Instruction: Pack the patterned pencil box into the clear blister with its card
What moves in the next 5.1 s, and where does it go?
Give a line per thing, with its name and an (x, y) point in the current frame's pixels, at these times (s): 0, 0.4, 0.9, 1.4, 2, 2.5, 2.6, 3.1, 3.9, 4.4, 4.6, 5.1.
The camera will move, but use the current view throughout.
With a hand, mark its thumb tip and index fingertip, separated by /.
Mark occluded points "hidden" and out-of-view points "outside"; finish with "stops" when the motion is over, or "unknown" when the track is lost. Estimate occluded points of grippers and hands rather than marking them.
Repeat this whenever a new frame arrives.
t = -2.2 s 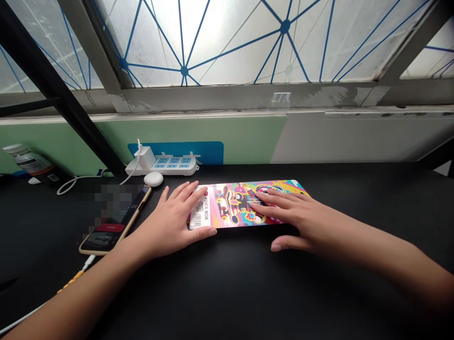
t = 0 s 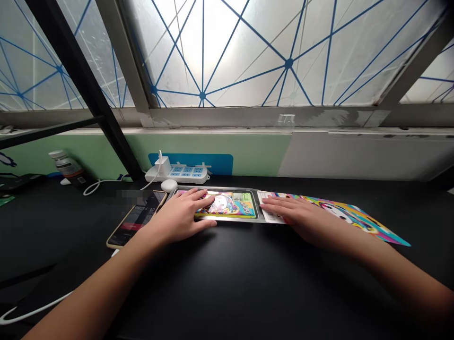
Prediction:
colorful printed backing card: (323, 213) (321, 242) (246, 253) (243, 251) (243, 247) (243, 252) stops
clear plastic blister tray: (219, 205) (223, 203) (244, 206) (244, 210) (244, 208) (241, 206) (241, 206) (241, 198) stops
patterned green pencil box: (219, 205) (223, 202) (241, 204) (241, 209) (241, 207) (239, 207) (238, 207) (242, 208) (251, 245) (245, 255) (249, 249) (253, 251)
left hand: (216, 222)/(216, 197) (217, 209)/(221, 198) (236, 215)/(239, 201) (232, 212)/(238, 202) (230, 210)/(237, 201) (232, 211)/(238, 201) (231, 210)/(237, 200) (228, 211)/(224, 190) (197, 248)/(220, 245) (199, 273)/(208, 231) (199, 266)/(200, 214) (199, 270)/(196, 207)
right hand: (287, 215)/(261, 207) (275, 254)/(239, 235) (191, 293)/(186, 256) (199, 279)/(200, 249) (199, 268)/(208, 254) (254, 208)/(257, 199) (255, 212)/(257, 200) (252, 202)/(261, 207) (316, 269)/(304, 260) (286, 280)/(283, 250) (289, 276)/(284, 240) (293, 212)/(291, 202)

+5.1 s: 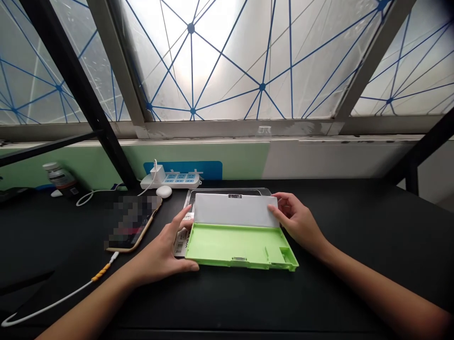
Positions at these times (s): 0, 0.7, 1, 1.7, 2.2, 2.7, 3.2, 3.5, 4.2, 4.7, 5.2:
patterned green pencil box: (238, 241) (237, 240) (232, 235) (238, 233) (233, 233) (233, 233) (233, 232) (232, 230) (231, 240) (232, 239) (230, 234)
left hand: (193, 261)/(190, 206) (198, 261)/(189, 209) (196, 255)/(191, 214) (194, 239)/(197, 220) (199, 233)/(200, 220) (202, 250)/(199, 219) (199, 255)/(198, 225) (200, 253)/(200, 227) (189, 238)/(194, 217) (189, 244)/(195, 219) (190, 254)/(187, 210)
right hand: (270, 206)/(270, 199) (263, 255)/(266, 207) (260, 263)/(253, 231) (270, 231)/(265, 217) (262, 220)/(257, 216) (258, 221)/(252, 216) (235, 215)/(230, 222) (237, 213)/(228, 216) (260, 298)/(256, 275) (274, 258)/(262, 215) (267, 249)/(263, 212)

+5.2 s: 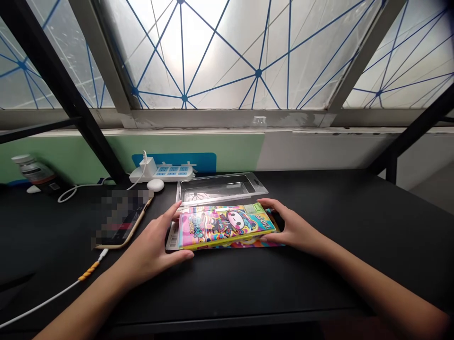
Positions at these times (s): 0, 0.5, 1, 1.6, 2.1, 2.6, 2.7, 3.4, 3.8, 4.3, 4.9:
colorful printed backing card: (227, 242) (227, 242) (227, 242) (234, 239) (254, 235) (277, 216) (278, 217) (291, 210) (281, 208) (280, 216) (275, 215)
clear plastic blister tray: (221, 188) (221, 188) (221, 188) (222, 186) (217, 191) (220, 198) (219, 200) (224, 203) (222, 202) (230, 197) (212, 200)
patterned green pencil box: (226, 226) (223, 182) (221, 189) (217, 187) (212, 194) (214, 203) (213, 205) (216, 207) (215, 207) (225, 210) (216, 210)
left hand: (185, 248)/(181, 203) (201, 192)/(192, 172) (205, 202)/(202, 183) (200, 201)/(202, 185) (200, 195)/(201, 197) (206, 204)/(203, 199) (206, 206)/(205, 196) (204, 210)/(207, 197) (206, 208)/(206, 197) (207, 201)/(216, 201) (173, 184)/(187, 178)
right hand: (262, 238)/(258, 203) (247, 190)/(247, 170) (238, 216)/(232, 201) (232, 220)/(237, 215) (249, 201)/(257, 208) (261, 190)/(264, 193) (257, 194)/(259, 197) (266, 194)/(274, 197) (262, 190)/(270, 194) (255, 201)/(262, 205) (252, 207)/(251, 192)

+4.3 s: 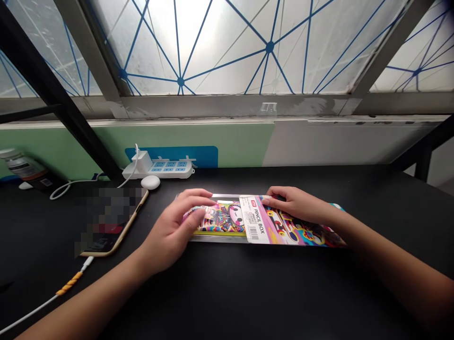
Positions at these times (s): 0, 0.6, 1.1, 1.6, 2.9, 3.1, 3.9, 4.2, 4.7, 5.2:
colorful printed backing card: (291, 220) (284, 219) (237, 219) (245, 220) (238, 214) (237, 224) (231, 200) (229, 198) (226, 214) (225, 220)
clear plastic blister tray: (231, 218) (202, 220) hidden hidden (234, 202) (232, 210) (230, 203) (230, 202) hidden hidden
patterned green pencil box: (226, 218) (215, 217) hidden hidden (230, 200) (227, 206) (225, 202) (223, 202) hidden hidden
left hand: (203, 206)/(215, 205) (162, 186)/(181, 176) (177, 191)/(174, 178) (190, 193)/(174, 176) (195, 199)/(199, 185) (199, 219)/(202, 189) (198, 206)/(189, 169) (178, 183)/(168, 163) (199, 207)/(202, 198) (201, 252)/(213, 203)
right hand: (262, 203)/(269, 207) (259, 210)/(256, 191) (194, 215)/(194, 191) (276, 202)/(268, 196) (276, 213)/(292, 211) (269, 230)/(284, 220) (273, 208)/(263, 187) (274, 203)/(273, 193) (280, 212)/(260, 196) (251, 234)/(236, 213)

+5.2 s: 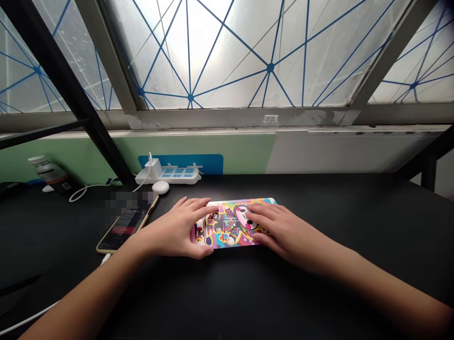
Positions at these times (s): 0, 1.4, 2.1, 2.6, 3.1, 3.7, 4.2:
colorful printed backing card: (231, 224) (272, 216) (244, 209) (290, 212) (307, 233) (220, 243) (225, 238)
clear plastic blister tray: hidden (205, 219) (183, 209) (209, 213) (218, 200) (229, 199) (228, 201)
patterned green pencil box: hidden (206, 221) (210, 215) (212, 211) (218, 198) (230, 197) (227, 199)
left hand: (209, 253)/(219, 208) (203, 245)/(216, 202) (212, 214)/(210, 186) (214, 217)/(214, 197) (218, 202)/(220, 188) (228, 204)/(228, 188) (225, 206)/(225, 189)
right hand: (255, 238)/(241, 217) (273, 251)/(252, 216) (199, 240)/(196, 215) (262, 222)/(246, 209) (281, 238)/(254, 224) (173, 272)/(175, 240) (180, 256)/(180, 235)

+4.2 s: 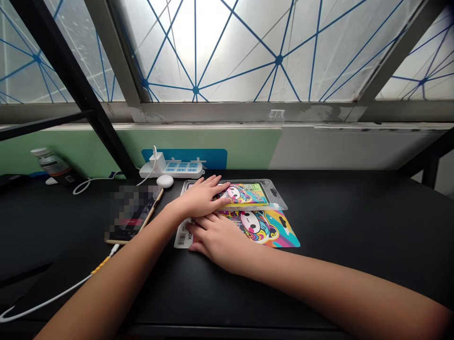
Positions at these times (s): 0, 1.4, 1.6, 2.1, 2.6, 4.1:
colorful printed backing card: (237, 229) (186, 235) stops
patterned green pencil box: (232, 194) (228, 192) (228, 188) (234, 237) (243, 231) (242, 230)
left hand: (230, 200)/(230, 183) (213, 194)/(210, 182) (211, 195)/(210, 181) (200, 258)/(212, 232) (200, 252)/(197, 204) (202, 258)/(195, 201)
right hand: (188, 247)/(187, 227) (242, 201)/(247, 185) (248, 195)/(250, 188) (279, 249)/(267, 242) (282, 256)/(272, 226) (285, 252)/(282, 194)

